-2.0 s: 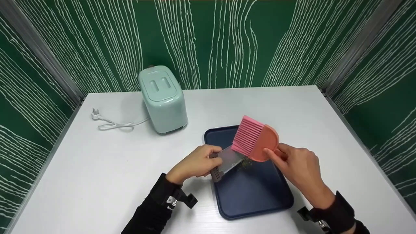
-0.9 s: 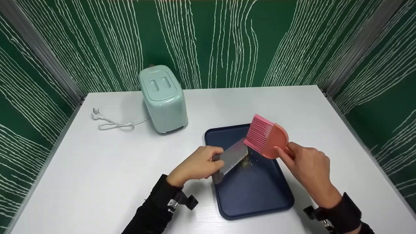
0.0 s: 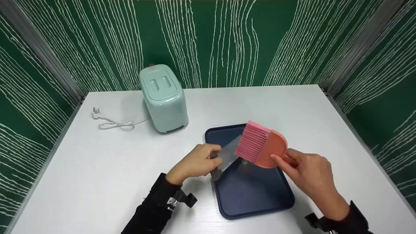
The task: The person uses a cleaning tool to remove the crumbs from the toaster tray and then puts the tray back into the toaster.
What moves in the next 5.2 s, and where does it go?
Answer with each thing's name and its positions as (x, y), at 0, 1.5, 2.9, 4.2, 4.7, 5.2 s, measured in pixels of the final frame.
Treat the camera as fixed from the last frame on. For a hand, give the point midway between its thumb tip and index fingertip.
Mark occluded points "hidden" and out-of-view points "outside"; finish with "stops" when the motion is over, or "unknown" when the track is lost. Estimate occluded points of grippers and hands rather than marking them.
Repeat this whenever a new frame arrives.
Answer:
metal toaster crumb tray: (228, 156) (227, 157) (230, 157) (228, 158) (226, 167) (220, 167)
pink and orange hand brush: (266, 147) (262, 157) (272, 148) (268, 152) (257, 152) (252, 159)
left hand: (225, 159) (228, 160) (224, 160) (224, 160) (233, 162) (232, 162)
right hand: (291, 162) (287, 172) (296, 164) (290, 165) (276, 164) (274, 172)

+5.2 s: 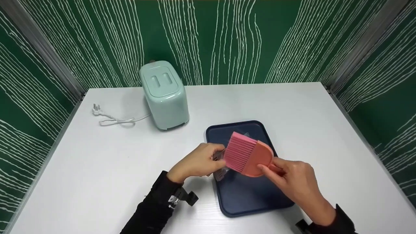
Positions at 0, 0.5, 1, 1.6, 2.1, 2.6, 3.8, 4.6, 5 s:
metal toaster crumb tray: (222, 165) (224, 156) (228, 155) (231, 155) (232, 154) (232, 155) (232, 153) (227, 161) (228, 154)
pink and orange hand brush: (254, 157) (254, 162) (262, 156) (269, 150) (273, 148) (275, 143) (275, 146) (259, 147) (263, 149)
right hand: (276, 170) (277, 174) (285, 169) (290, 164) (295, 163) (298, 159) (298, 162) (277, 161) (285, 165)

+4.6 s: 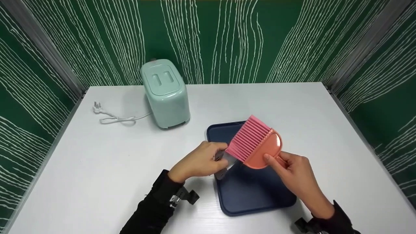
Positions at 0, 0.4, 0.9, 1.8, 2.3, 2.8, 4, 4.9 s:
metal toaster crumb tray: (228, 160) (228, 153) (228, 152) (234, 150) (234, 150) (234, 152) (237, 154) (237, 154)
pink and orange hand brush: (260, 147) (263, 149) (264, 154) (258, 170) (258, 171) (260, 169) (268, 162) (269, 161)
right hand: (277, 161) (285, 165) (285, 168) (281, 172) (281, 171) (285, 169) (293, 165) (294, 163)

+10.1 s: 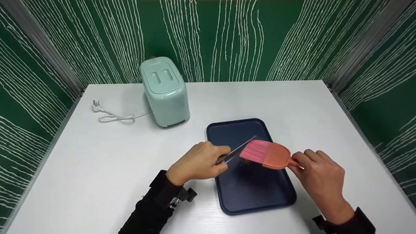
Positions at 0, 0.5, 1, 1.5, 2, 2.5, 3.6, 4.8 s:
metal toaster crumb tray: (237, 151) (237, 149) (235, 148) (237, 150) (236, 148) (235, 142) (228, 129) (225, 127)
pink and orange hand brush: (272, 155) (267, 161) (267, 163) (269, 159) (266, 166) (273, 160) (301, 136) (304, 144)
left hand: (228, 161) (227, 160) (226, 158) (227, 159) (225, 157) (224, 153) (221, 141) (218, 138)
right hand: (298, 160) (293, 166) (294, 165) (294, 162) (293, 168) (297, 166) (314, 155) (321, 157)

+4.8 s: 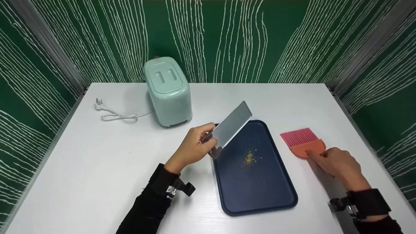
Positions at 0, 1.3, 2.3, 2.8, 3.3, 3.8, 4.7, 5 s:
metal toaster crumb tray: (228, 128) (222, 116) (224, 114) (231, 120) (230, 120) (227, 121) (224, 124) (217, 128)
left hand: (221, 139) (218, 132) (226, 131) (235, 133) (236, 135) (234, 135) (213, 114) (201, 109)
right hand: (322, 160) (311, 146) (260, 129) (242, 133) (235, 137) (234, 136) (232, 137) (226, 142)

